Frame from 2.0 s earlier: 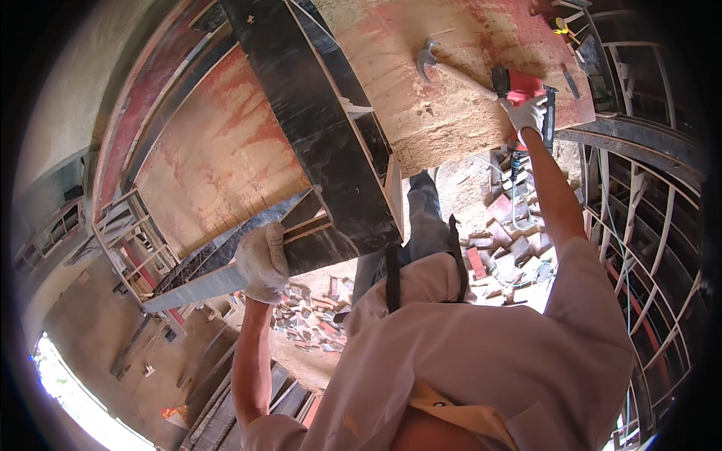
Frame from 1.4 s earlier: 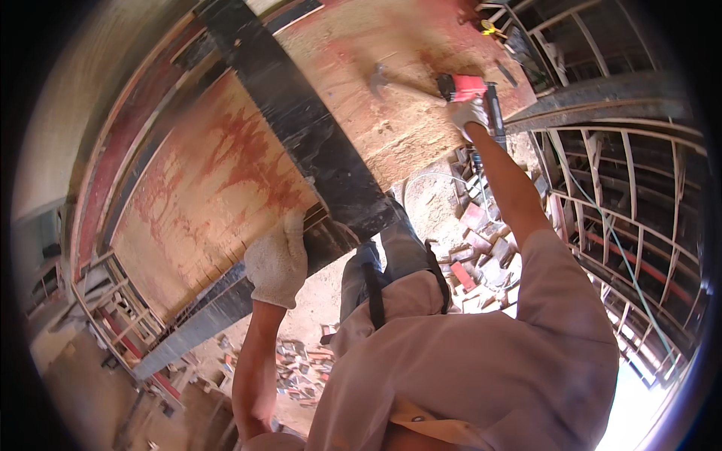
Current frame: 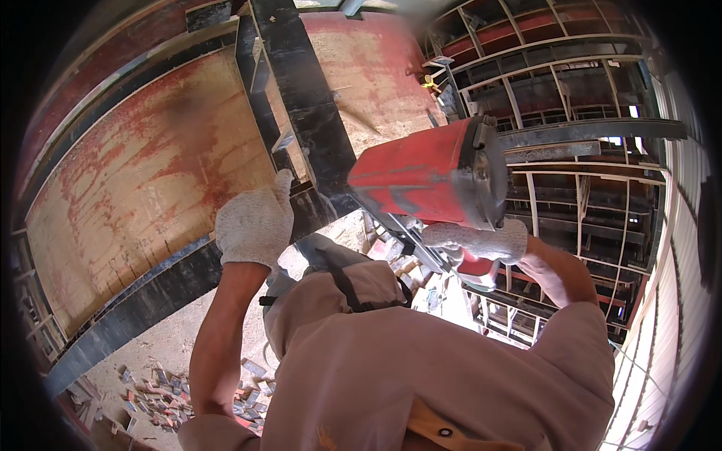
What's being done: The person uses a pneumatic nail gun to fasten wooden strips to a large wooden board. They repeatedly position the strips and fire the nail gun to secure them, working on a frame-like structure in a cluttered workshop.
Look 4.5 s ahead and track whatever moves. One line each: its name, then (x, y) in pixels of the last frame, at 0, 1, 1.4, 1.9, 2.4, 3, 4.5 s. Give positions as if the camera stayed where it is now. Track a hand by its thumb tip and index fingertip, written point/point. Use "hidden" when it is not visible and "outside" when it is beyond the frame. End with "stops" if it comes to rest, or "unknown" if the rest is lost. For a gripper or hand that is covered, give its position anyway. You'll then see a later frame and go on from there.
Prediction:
red pneumatic nail gun: (429, 180) (458, 194) (451, 205) (440, 199) (419, 202) (398, 198) (404, 198)
black L-shaped wooden frame: (307, 197) (307, 201) (306, 205) (307, 204) (307, 203) (277, 214) (284, 209)
left hand: (285, 178)/(267, 211) (283, 179)/(263, 210) (285, 176)/(263, 209) (286, 174)/(267, 206) (287, 172)/(268, 205) (257, 183)/(245, 195) (252, 181)/(246, 184)
right hand: (446, 239)/(424, 227) (472, 255)/(447, 227) (469, 263)/(443, 228) (459, 264)/(431, 223) (455, 267)/(424, 223) (427, 268)/(404, 244) (418, 267)/(408, 248)

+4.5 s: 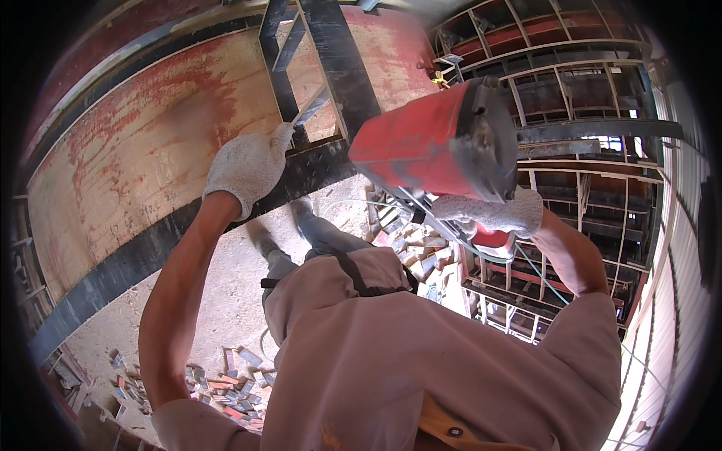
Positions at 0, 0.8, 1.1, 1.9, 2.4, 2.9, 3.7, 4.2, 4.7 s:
red pneumatic nail gun: (432, 149) (481, 166) (439, 163) (422, 156) (405, 156) (376, 162) (373, 186) (336, 225) (343, 239)
black L-shaped wooden frame: (307, 169) (317, 155) (282, 147) (234, 131) (227, 121) (228, 130) (245, 120) (268, 147) (271, 149)
left hand: (279, 137)/(271, 144) (311, 137)/(291, 141) (305, 127)/(274, 149) (290, 125)/(269, 161) (290, 125)/(270, 164) (287, 130)/(275, 168) (287, 124)/(272, 162) (306, 96)/(291, 102) (310, 99)/(298, 105)
right hand: (446, 212)/(435, 197) (468, 190)/(461, 189) (435, 184)/(426, 188) (421, 174)/(416, 181) (409, 172)/(401, 181) (370, 172)/(366, 176) (367, 192)/(358, 195) (328, 225)/(321, 224) (336, 239)/(323, 231)

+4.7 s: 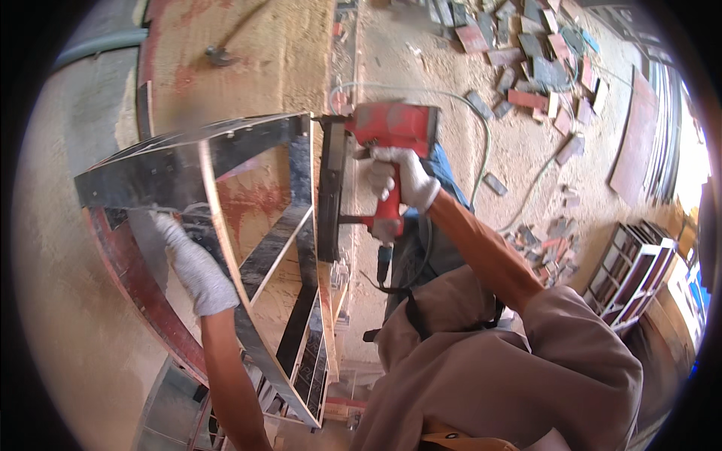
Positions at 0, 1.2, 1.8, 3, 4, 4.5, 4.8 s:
red pneumatic nail gun: (386, 138) hidden (118, 371) (164, 353) (144, 364) (223, 421) (242, 418)
black L-shaped wooden frame: (226, 220) (277, 363) stops
left hand: (161, 218)/(178, 203) (173, 190)/(215, 185) (278, 299)/(261, 264) (260, 306)/(231, 290) (296, 288)/(265, 265) (303, 378)/(271, 369) (292, 372)/(270, 365)

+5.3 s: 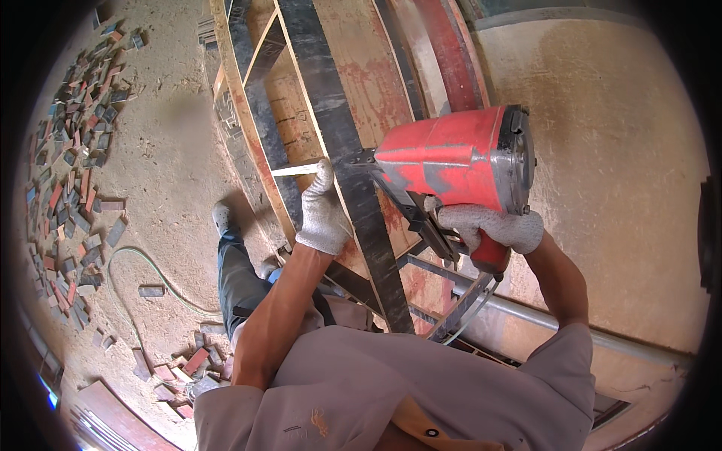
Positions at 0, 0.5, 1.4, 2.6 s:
red pneumatic nail gun: (449, 165) (449, 162) outside outside
left hand: (320, 162)/(356, 155) (295, 161)/(352, 154) (272, 20)/(309, 20) (251, 31)/(291, 32)
right hand: (442, 216)/(433, 206) (448, 212)/(443, 205) (398, 9)/(414, 12) (403, 16)/(395, 20)

